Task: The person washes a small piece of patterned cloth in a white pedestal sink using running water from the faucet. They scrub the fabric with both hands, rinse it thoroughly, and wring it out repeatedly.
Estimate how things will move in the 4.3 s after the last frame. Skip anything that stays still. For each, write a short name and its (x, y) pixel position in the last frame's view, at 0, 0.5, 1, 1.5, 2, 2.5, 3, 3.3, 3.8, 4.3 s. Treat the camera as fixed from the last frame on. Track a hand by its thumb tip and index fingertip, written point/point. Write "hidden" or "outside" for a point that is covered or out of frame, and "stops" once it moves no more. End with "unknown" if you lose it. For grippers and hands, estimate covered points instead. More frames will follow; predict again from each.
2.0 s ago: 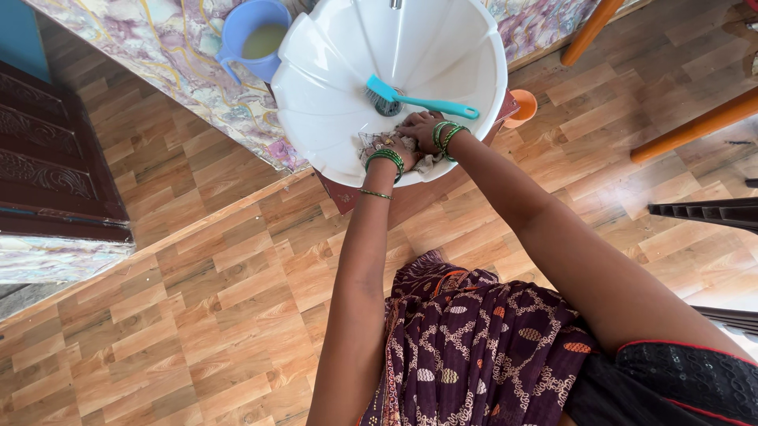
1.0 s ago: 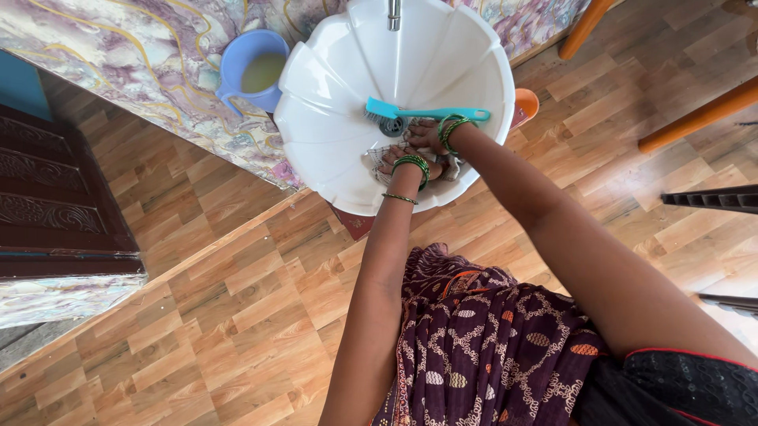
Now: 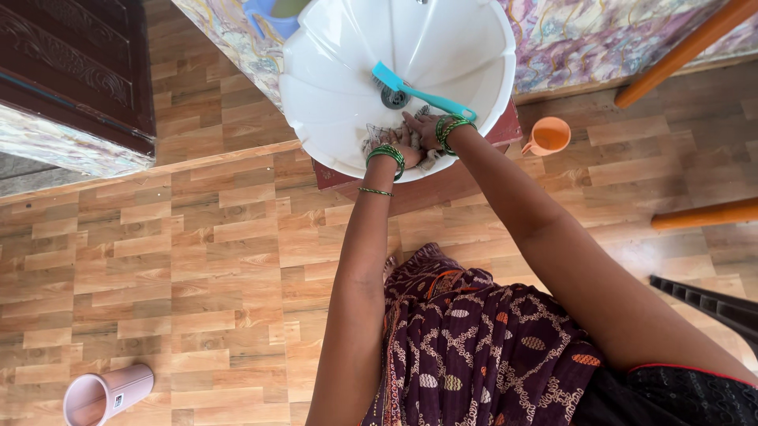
grey patterned cloth: (405, 140) (400, 134) (401, 132) (411, 145) (410, 136) (411, 138) (414, 148) (418, 151) (409, 144) (402, 143)
left hand: (428, 151)/(404, 124) (428, 152)/(400, 129) (421, 154)/(402, 129) (430, 170)/(412, 137) (427, 151)/(410, 133) (423, 147)/(409, 123) (403, 178)/(406, 145) (419, 172)/(405, 145) (415, 155)/(398, 133) (413, 155)/(394, 132)
right hand: (422, 145)/(404, 116) (411, 140)/(403, 128) (412, 141)/(406, 120) (420, 161)/(409, 148) (417, 138)/(414, 122) (416, 139)/(413, 118) (424, 158)/(409, 146) (423, 163)/(404, 145) (423, 158)/(404, 132) (415, 160)/(401, 130)

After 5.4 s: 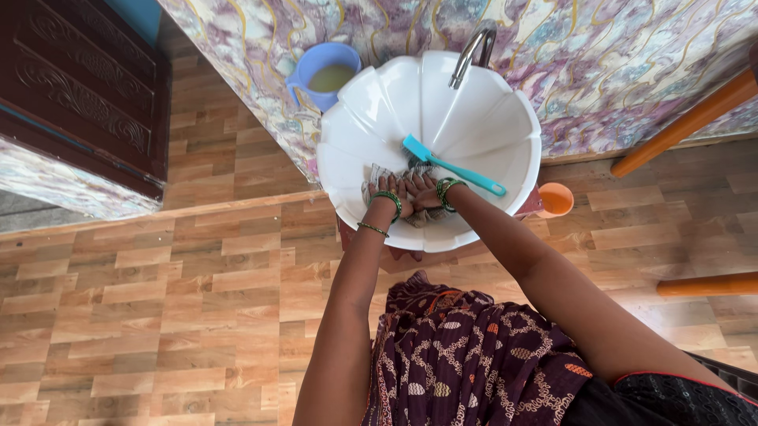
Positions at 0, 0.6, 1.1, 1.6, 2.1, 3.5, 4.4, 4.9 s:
grey patterned cloth: (407, 196) (398, 211) (379, 192) (379, 175) (386, 194) (371, 161) (394, 209) (443, 221)
left hand: (415, 205)/(399, 182) (404, 234)/(387, 198) (384, 203)/(373, 176) (389, 196)/(372, 161) (398, 210)/(377, 187) (371, 174)/(361, 140) (398, 232)/(386, 197) (450, 230)/(435, 207)
right hand: (412, 210)/(404, 182) (403, 227)/(392, 204) (382, 210)/(376, 183) (382, 200)/(374, 164) (398, 217)/(383, 189) (365, 178)/(364, 147) (400, 230)/(390, 205) (446, 235)/(434, 204)

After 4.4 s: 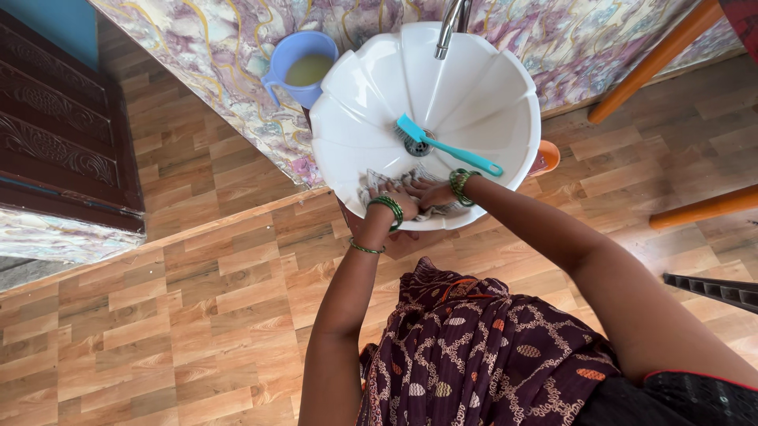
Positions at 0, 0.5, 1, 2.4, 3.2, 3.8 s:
grey patterned cloth: (410, 194) (459, 196) (447, 190) (429, 184) (427, 180) (460, 180)
turquoise scrub brush: (447, 148) (447, 148) (447, 148) (379, 86) (413, 102) (413, 102)
left hand: (419, 216)/(397, 183) (466, 203)/(445, 184) (437, 168)/(430, 171) (354, 80)/(355, 83) (430, 162)/(408, 150) (465, 180)/(448, 168)
right hand: (420, 214)/(403, 190) (469, 209)/(447, 181) (421, 205)/(415, 187) (422, 202)/(410, 188) (417, 192)/(409, 167) (453, 203)/(439, 185)

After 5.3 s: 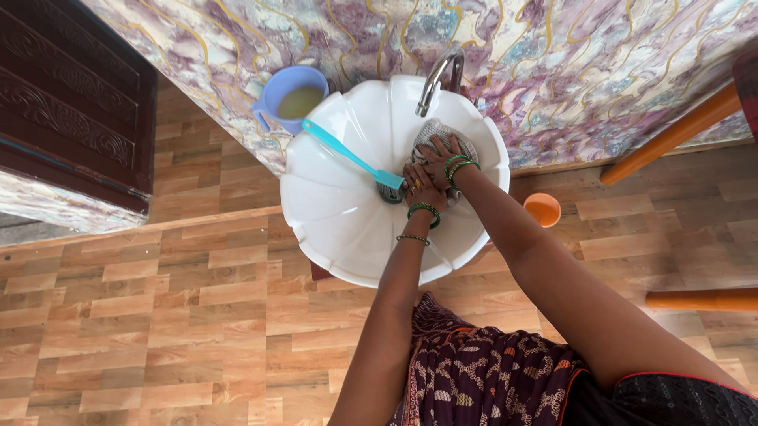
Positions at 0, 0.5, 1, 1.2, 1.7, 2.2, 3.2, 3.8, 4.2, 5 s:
grey patterned cloth: (442, 157) (439, 182) (465, 167) (456, 152) (426, 133) (421, 128) (447, 171) (471, 186) (455, 152) (420, 129)
left hand: (444, 188)/(413, 164) (453, 209)/(424, 182) (475, 194)/(445, 167) (464, 180)/(435, 155) (443, 162)/(404, 140) (434, 160)/(399, 138) (457, 198)/(434, 173) (476, 217)/(459, 188) (458, 183)/(436, 156) (443, 160)/(402, 147)
right hand: (435, 186)/(419, 168) (438, 202)/(427, 187) (458, 182)/(452, 172) (449, 170)/(442, 158) (421, 152)/(413, 139) (416, 148)/(397, 125) (442, 188)/(436, 163) (462, 197)/(467, 175) (443, 164)/(446, 146) (419, 153)/(401, 131)

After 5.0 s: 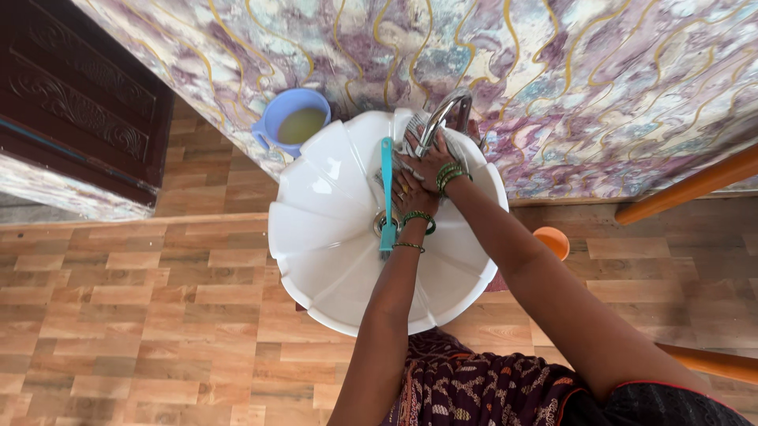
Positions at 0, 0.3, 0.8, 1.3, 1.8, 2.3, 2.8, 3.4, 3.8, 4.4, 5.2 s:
grey patterned cloth: (419, 154) (413, 151) (422, 166) (430, 163) (412, 152) (427, 165) (454, 196) (452, 234) (478, 204) (453, 156) (445, 190)
left hand: (440, 186)/(400, 168) (433, 182)/(396, 167) (441, 194)/(404, 172) (445, 189)/(406, 167) (436, 176)/(397, 162) (450, 187)/(418, 165) (465, 225)/(446, 195) (447, 258)/(445, 233) (476, 231)/(462, 199) (461, 186)/(437, 158) (456, 220)/(436, 190)
right hand: (415, 177)/(399, 154) (415, 178)/(394, 152) (415, 180)/(406, 168) (420, 174)/(409, 161) (419, 173)/(398, 155) (434, 173)/(422, 156) (453, 210)/(449, 185) (439, 245)/(447, 232) (466, 218)/(467, 190) (447, 172)/(439, 146) (445, 211)/(437, 180)

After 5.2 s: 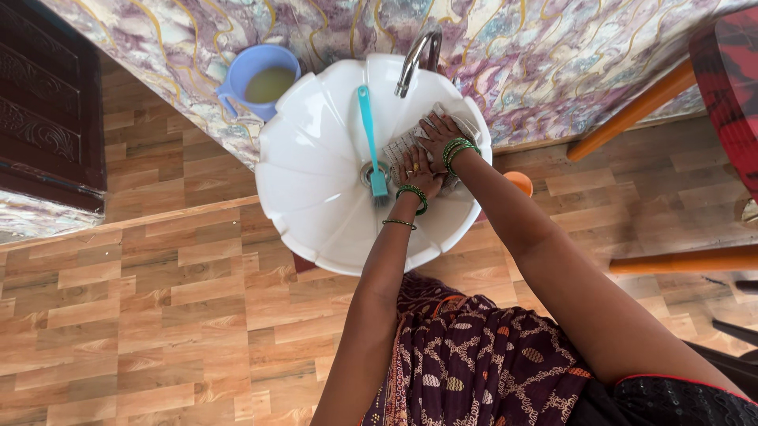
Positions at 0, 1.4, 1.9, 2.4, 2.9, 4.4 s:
grey patterned cloth: (429, 146) (413, 188) (396, 183) (400, 194) (417, 214) (373, 194)
left hand: (443, 173)/(419, 147) (421, 205)/(404, 183) (424, 199)/(393, 173) (415, 210)/(400, 197) (408, 225)/(395, 217) (371, 204)/(365, 188)
right hand: (432, 166)/(420, 136) (411, 197)/(399, 177) (398, 189)/(386, 171) (407, 206)/(394, 189) (423, 237)/(401, 212) (380, 217)/(370, 186)

